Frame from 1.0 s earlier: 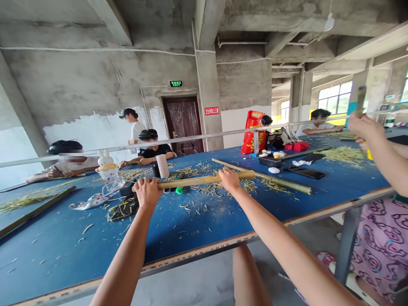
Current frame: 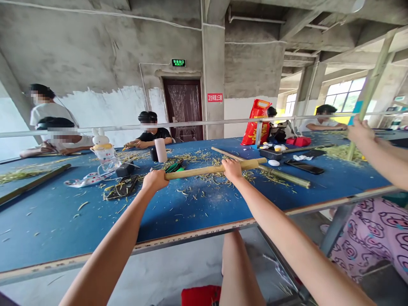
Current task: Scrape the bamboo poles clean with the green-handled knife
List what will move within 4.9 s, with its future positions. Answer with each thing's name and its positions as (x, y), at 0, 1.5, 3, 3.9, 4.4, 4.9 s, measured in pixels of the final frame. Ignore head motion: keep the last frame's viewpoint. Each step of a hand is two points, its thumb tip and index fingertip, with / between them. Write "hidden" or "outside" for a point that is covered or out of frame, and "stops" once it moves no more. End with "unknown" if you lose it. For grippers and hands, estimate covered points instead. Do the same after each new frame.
pale scraped bamboo pole: (207, 170) (194, 166) (192, 167) (197, 169) (197, 174) (198, 174)
tan and black sandpaper sheet: (242, 165) (247, 159) (249, 158) (249, 163) (244, 165) (231, 169)
left hand: (165, 181)/(163, 179) (125, 176)/(123, 173) (128, 176)/(124, 172) (143, 182)/(133, 171) (154, 188)/(149, 176) (164, 181)/(160, 176)
right hand: (227, 170)/(223, 166) (240, 161)/(236, 157) (241, 161)/(238, 159) (239, 165)/(237, 158) (232, 170)/(228, 166) (221, 172)/(215, 171)

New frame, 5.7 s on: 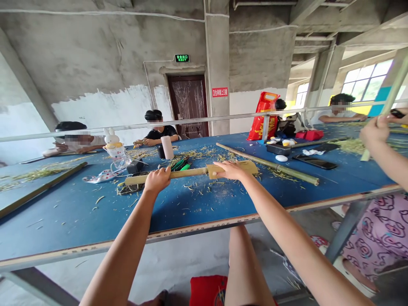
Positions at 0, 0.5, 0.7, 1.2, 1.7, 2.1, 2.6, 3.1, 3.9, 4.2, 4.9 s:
pale scraped bamboo pole: (191, 173) (192, 173) (193, 172) (196, 175) (196, 172) (190, 173) (194, 165) (190, 152) (189, 158) (195, 169) (203, 165)
tan and black sandpaper sheet: (234, 169) (237, 170) (237, 168) (237, 161) (240, 165) (236, 172) (237, 165) (226, 151) (224, 162) (229, 162) (240, 159)
left hand: (167, 177)/(168, 173) (167, 176)/(169, 171) (169, 177)/(169, 172) (178, 189)/(172, 186) (180, 178)/(175, 176) (172, 175)/(173, 170) (174, 165)/(176, 163) (175, 142)/(174, 144) (175, 157)/(172, 154) (181, 173)/(180, 171) (187, 170)/(187, 167)
right hand: (214, 175)/(215, 163) (220, 174)/(220, 173) (222, 170)/(219, 169) (222, 165)/(218, 164) (221, 172)/(219, 168) (220, 176)/(217, 175) (222, 176)/(218, 173) (219, 158)/(213, 153) (206, 168)/(203, 165) (211, 169)/(207, 167) (222, 163)/(217, 161)

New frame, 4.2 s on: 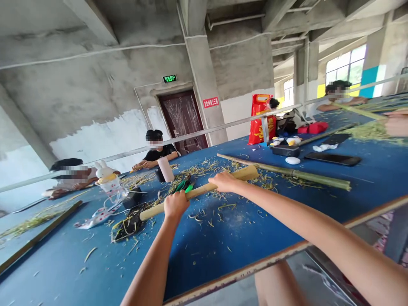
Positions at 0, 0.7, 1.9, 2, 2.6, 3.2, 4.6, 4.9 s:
pale scraped bamboo pole: (200, 190) (209, 185) (215, 183) (216, 182) (213, 185) (214, 187) (207, 182) (211, 189)
tan and black sandpaper sheet: (237, 176) (250, 171) (255, 168) (256, 166) (252, 175) (253, 171) (265, 161) (245, 175)
left hand: (185, 198)/(184, 196) (191, 194)/(191, 191) (186, 198)/(185, 194) (189, 199)/(187, 196) (184, 197)/(183, 194) (189, 199)/(188, 196) (175, 196)/(174, 193) (190, 196)/(191, 190)
right hand: (218, 188)/(214, 185) (230, 179)/(224, 178) (234, 178)/(227, 175) (234, 175)/(228, 173) (230, 182)/(225, 178) (230, 183)/(226, 178) (244, 169)/(240, 164) (225, 188)/(216, 184)

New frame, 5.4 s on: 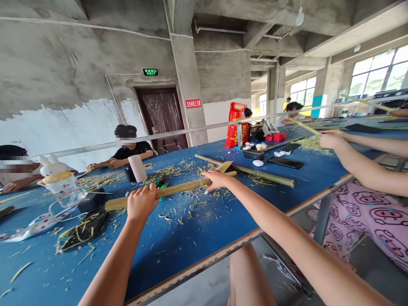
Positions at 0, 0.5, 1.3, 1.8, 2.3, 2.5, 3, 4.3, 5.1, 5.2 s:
pale scraped bamboo pole: (182, 188) (174, 181) (194, 169) (213, 167) (215, 160) (215, 158) (206, 159) (199, 155) (196, 152) (195, 153)
tan and black sandpaper sheet: (221, 170) (212, 170) (200, 171) stops
green-handled utility knife: (162, 189) (162, 189) (162, 189) (163, 188) (166, 174) (175, 147) (163, 135) (192, 187) (183, 170) (187, 187)
left hand: (154, 195)/(154, 192) (149, 194)/(144, 191) (189, 189)/(187, 194) (162, 194)/(158, 193) (167, 178)/(164, 181) (173, 155)/(172, 154) (164, 145)/(165, 139) (183, 186)/(182, 189) (176, 172)/(171, 180) (181, 185)/(173, 194)
right hand: (207, 194)/(200, 173) (215, 165)/(205, 164) (185, 170)/(186, 171) (211, 148)/(203, 156) (212, 146)/(203, 150) (212, 146)/(204, 145) (199, 125)/(193, 129) (189, 130)/(188, 128) (185, 134)/(186, 127) (186, 133)/(186, 128)

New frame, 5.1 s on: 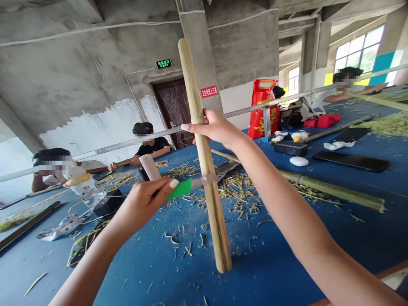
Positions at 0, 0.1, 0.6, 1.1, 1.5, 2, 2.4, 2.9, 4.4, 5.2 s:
pale scraped bamboo pole: (205, 156) (203, 158) (201, 164) (201, 169) (199, 172) (206, 182) (207, 176) (203, 175) (198, 175) (197, 174)
green-handled utility knife: (184, 187) (191, 216) (188, 215) (174, 188) (167, 186) (172, 188) (173, 189) (176, 198) (188, 212) (187, 231)
left hand: (175, 189)/(169, 200) (183, 208)/(174, 220) (181, 208)/(176, 220) (166, 194)/(168, 194) (160, 191)/(160, 191) (165, 194)/(165, 197) (168, 193)/(167, 199) (172, 199)/(170, 208) (189, 217)/(191, 210) (193, 234)/(190, 227)
right hand: (185, 130)/(189, 118) (186, 129)/(188, 120) (188, 136)/(187, 130) (189, 143)/(186, 133) (188, 149)/(184, 138) (198, 158)/(197, 155) (199, 157)/(198, 154) (193, 157)/(198, 163) (209, 199)/(207, 184) (209, 206)/(202, 187)

